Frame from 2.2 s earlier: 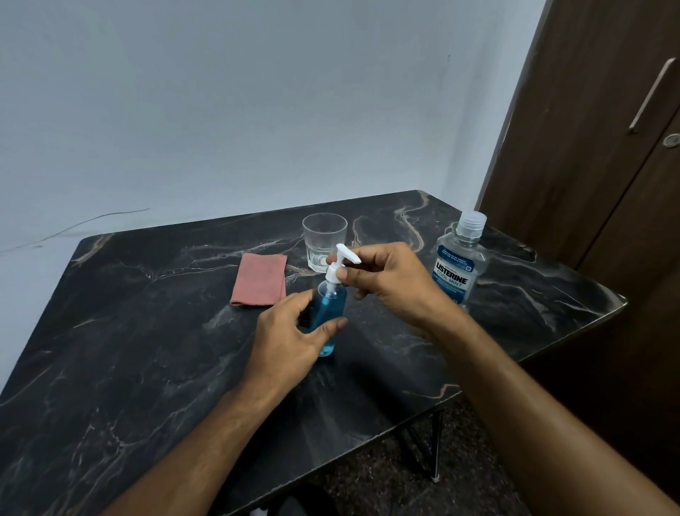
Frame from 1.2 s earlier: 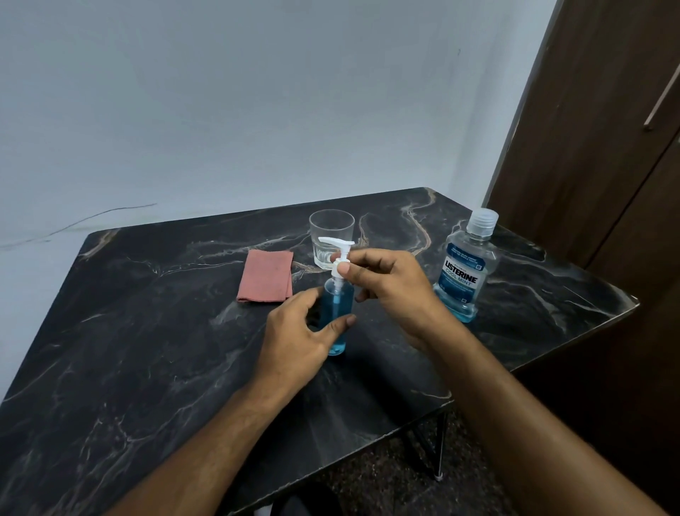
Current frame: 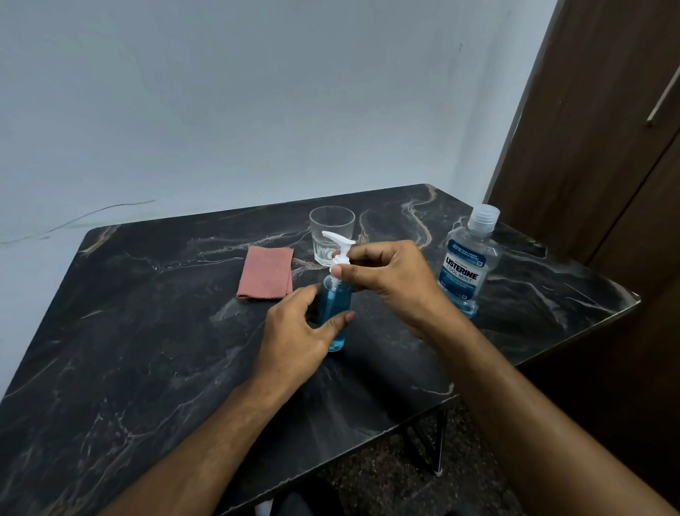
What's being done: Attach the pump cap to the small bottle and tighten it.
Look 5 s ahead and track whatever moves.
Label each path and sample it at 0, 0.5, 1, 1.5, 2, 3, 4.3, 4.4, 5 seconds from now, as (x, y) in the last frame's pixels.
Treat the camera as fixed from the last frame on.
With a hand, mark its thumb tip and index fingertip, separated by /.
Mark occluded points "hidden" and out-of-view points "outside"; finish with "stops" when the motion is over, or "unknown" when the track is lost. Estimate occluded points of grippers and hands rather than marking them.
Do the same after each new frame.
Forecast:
left hand: (352, 312)/(337, 293) (351, 312)/(336, 285) (353, 313)/(335, 283) (351, 310)/(333, 287) (354, 310)/(334, 286) (355, 310)/(335, 282) (352, 307)/(334, 287) (352, 306)/(331, 285) (349, 309)/(322, 292)
right hand: (335, 270)/(336, 265) (328, 268)/(337, 265) (322, 271)/(346, 269) (336, 270)/(337, 263) (334, 269)/(333, 250) (325, 272)/(336, 266) (334, 268)/(328, 256) (331, 270)/(329, 258) (312, 267)/(337, 262)

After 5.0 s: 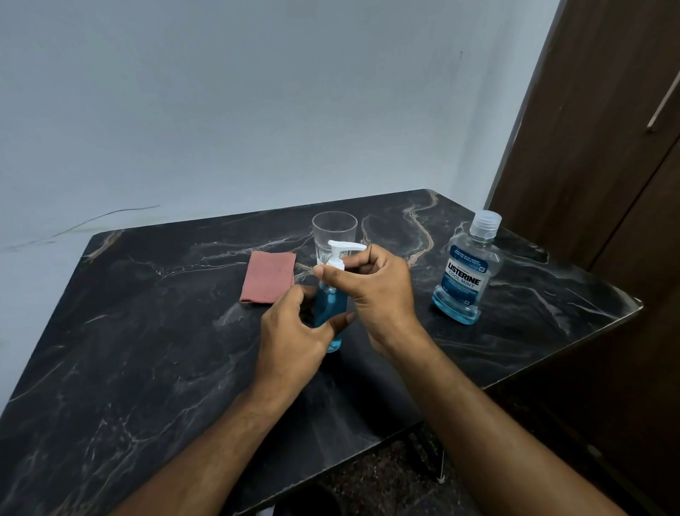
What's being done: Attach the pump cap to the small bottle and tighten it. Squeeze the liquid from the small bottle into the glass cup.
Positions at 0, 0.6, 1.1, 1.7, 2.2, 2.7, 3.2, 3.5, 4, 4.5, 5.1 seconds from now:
small blue bottle: (331, 314) (332, 313) (331, 313) (336, 316) (372, 314) (394, 308) (405, 302) (403, 306) (397, 325) stops
white pump cap: (338, 253) (337, 252) (334, 254) (338, 252) (369, 244) (392, 250) (402, 244) (398, 245) (376, 267) stops
clear glass cup: (334, 234) (334, 234) (334, 234) (334, 234) (334, 234) (334, 234) (342, 236) (339, 257) (333, 295) (331, 294) (327, 294)
left hand: (352, 315)/(325, 297) (355, 312)/(329, 295) (354, 311)/(326, 296) (354, 311)/(336, 297) (352, 300)/(366, 305) (348, 255)/(299, 224) (363, 245)/(325, 227) (352, 284)/(324, 236) (346, 326)/(329, 268) (349, 325)/(328, 264) (347, 322)/(323, 263)
right hand: (316, 273)/(340, 268) (332, 271)/(328, 263) (318, 273)/(332, 263) (329, 269)/(326, 262) (355, 271)/(353, 283) (373, 272)/(385, 273) (382, 278)/(407, 223) (385, 288)/(405, 216) (367, 308)/(369, 247) (367, 313)/(365, 242) (372, 311)/(368, 258)

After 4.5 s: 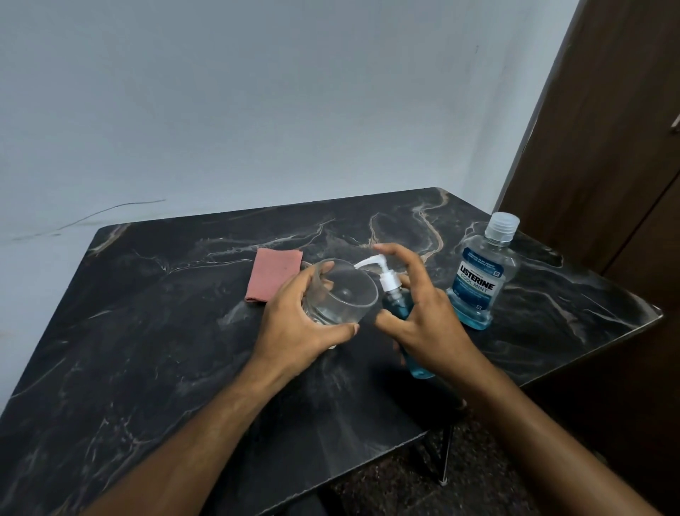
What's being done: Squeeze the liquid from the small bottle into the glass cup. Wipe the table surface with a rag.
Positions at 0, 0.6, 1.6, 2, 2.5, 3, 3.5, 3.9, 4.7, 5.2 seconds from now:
small blue bottle: (408, 330) (412, 330) (407, 332) (407, 330) (407, 332) (408, 333) (401, 302) (404, 305) (382, 240) (371, 245)
white pump cap: (384, 270) (387, 274) (382, 279) (383, 276) (383, 275) (384, 275) (410, 240) (415, 248) (394, 197) (374, 203)
clear glass cup: (340, 298) (337, 297) (336, 297) (335, 295) (334, 295) (336, 296) (332, 271) (335, 241) (329, 244) (330, 245)
left hand: (357, 328)/(337, 265) (355, 325)/(331, 264) (357, 324)/(333, 262) (357, 323)/(331, 261) (356, 321)/(328, 261) (358, 325)/(330, 263) (361, 282)/(316, 247) (360, 247)/(321, 220) (349, 271)/(310, 230) (344, 273)/(298, 237)
right hand: (376, 317)/(376, 244) (381, 314)/(379, 260) (376, 320)/(373, 263) (377, 317)/(373, 261) (375, 316)/(373, 260) (378, 317)/(377, 257) (386, 287)/(423, 214) (385, 297)/(434, 235) (374, 231)/(388, 210) (363, 245)/(400, 203)

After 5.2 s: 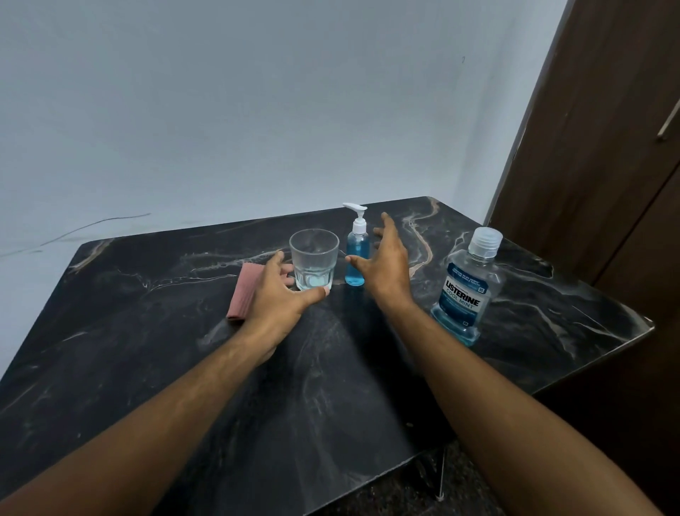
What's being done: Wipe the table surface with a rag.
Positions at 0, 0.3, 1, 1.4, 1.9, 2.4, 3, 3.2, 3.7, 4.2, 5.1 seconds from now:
Listerine mouthwash bottle: (469, 288) (469, 288) (443, 271) (417, 236) (399, 236) stops
folded pink rag: (245, 290) (245, 290) (245, 290) (245, 290) (245, 290) (245, 290) (255, 288) (256, 285) (313, 363) (387, 317) (401, 311)
left hand: (328, 289)/(282, 252) (331, 289)/(329, 278) (335, 301)/(338, 290) (322, 294)/(327, 285) (303, 288)/(312, 278) (294, 294)/(298, 285) (194, 339)/(214, 308) (198, 348)/(222, 325) (261, 365)/(272, 335) (324, 333)/(316, 310) (337, 339)/(320, 306)
right hand: (348, 259)/(386, 216) (386, 254)/(403, 230) (435, 268)/(463, 238) (416, 235)/(423, 209) (408, 248)/(399, 205) (389, 283)/(382, 273) (226, 314)/(247, 290) (226, 314)/(249, 282) (300, 405)/(306, 388) (366, 325)/(373, 299) (377, 323)/(382, 300)

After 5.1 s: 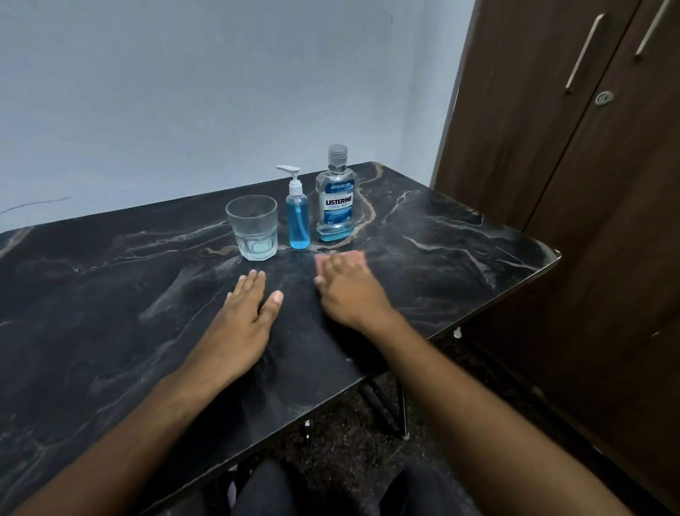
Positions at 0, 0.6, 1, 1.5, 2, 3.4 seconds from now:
folded pink rag: (341, 264) (371, 265) (229, 322) (236, 312) (273, 293) (190, 268)
left hand: (278, 294)/(262, 267) (269, 295)/(255, 267) (224, 288)/(214, 269) (229, 292)/(203, 265) (229, 295)/(211, 268) (183, 295)/(180, 277)
right hand: (321, 278)/(325, 258) (356, 278)/(363, 254) (209, 372)/(196, 331) (216, 361)/(204, 314) (254, 319)/(263, 285) (251, 265)/(245, 248)

